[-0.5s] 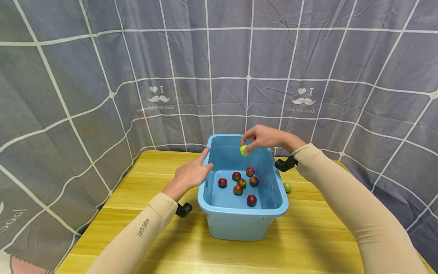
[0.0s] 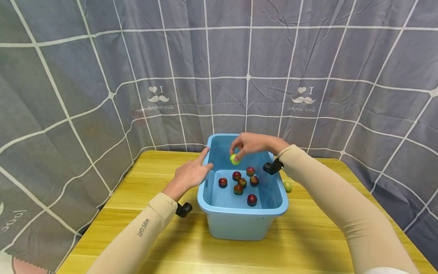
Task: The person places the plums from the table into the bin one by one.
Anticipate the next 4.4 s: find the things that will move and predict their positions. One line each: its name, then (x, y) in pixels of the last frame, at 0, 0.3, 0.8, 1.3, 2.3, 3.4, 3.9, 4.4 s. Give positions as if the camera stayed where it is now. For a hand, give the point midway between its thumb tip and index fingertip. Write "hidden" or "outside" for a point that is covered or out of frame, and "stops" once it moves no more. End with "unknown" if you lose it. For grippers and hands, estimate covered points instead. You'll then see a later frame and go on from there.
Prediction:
bright green plum: (235, 159) (231, 166) (229, 179) (230, 193) stops
right hand: (230, 159) (227, 166) (223, 171) (229, 165) (257, 155) (286, 157) (289, 165) (289, 173)

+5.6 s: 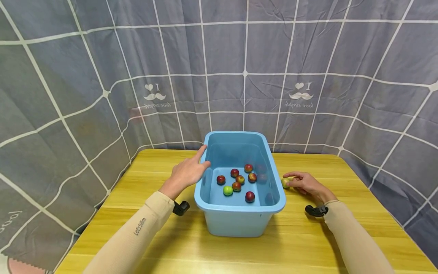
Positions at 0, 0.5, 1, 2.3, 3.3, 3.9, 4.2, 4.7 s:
yellow-green plum: (285, 183) (286, 182) (288, 177) (284, 152) (262, 147) (248, 151) (243, 156) (243, 163)
right hand: (283, 181) (284, 182) (287, 177) (283, 152) (258, 146) (244, 152) (238, 157) (238, 164)

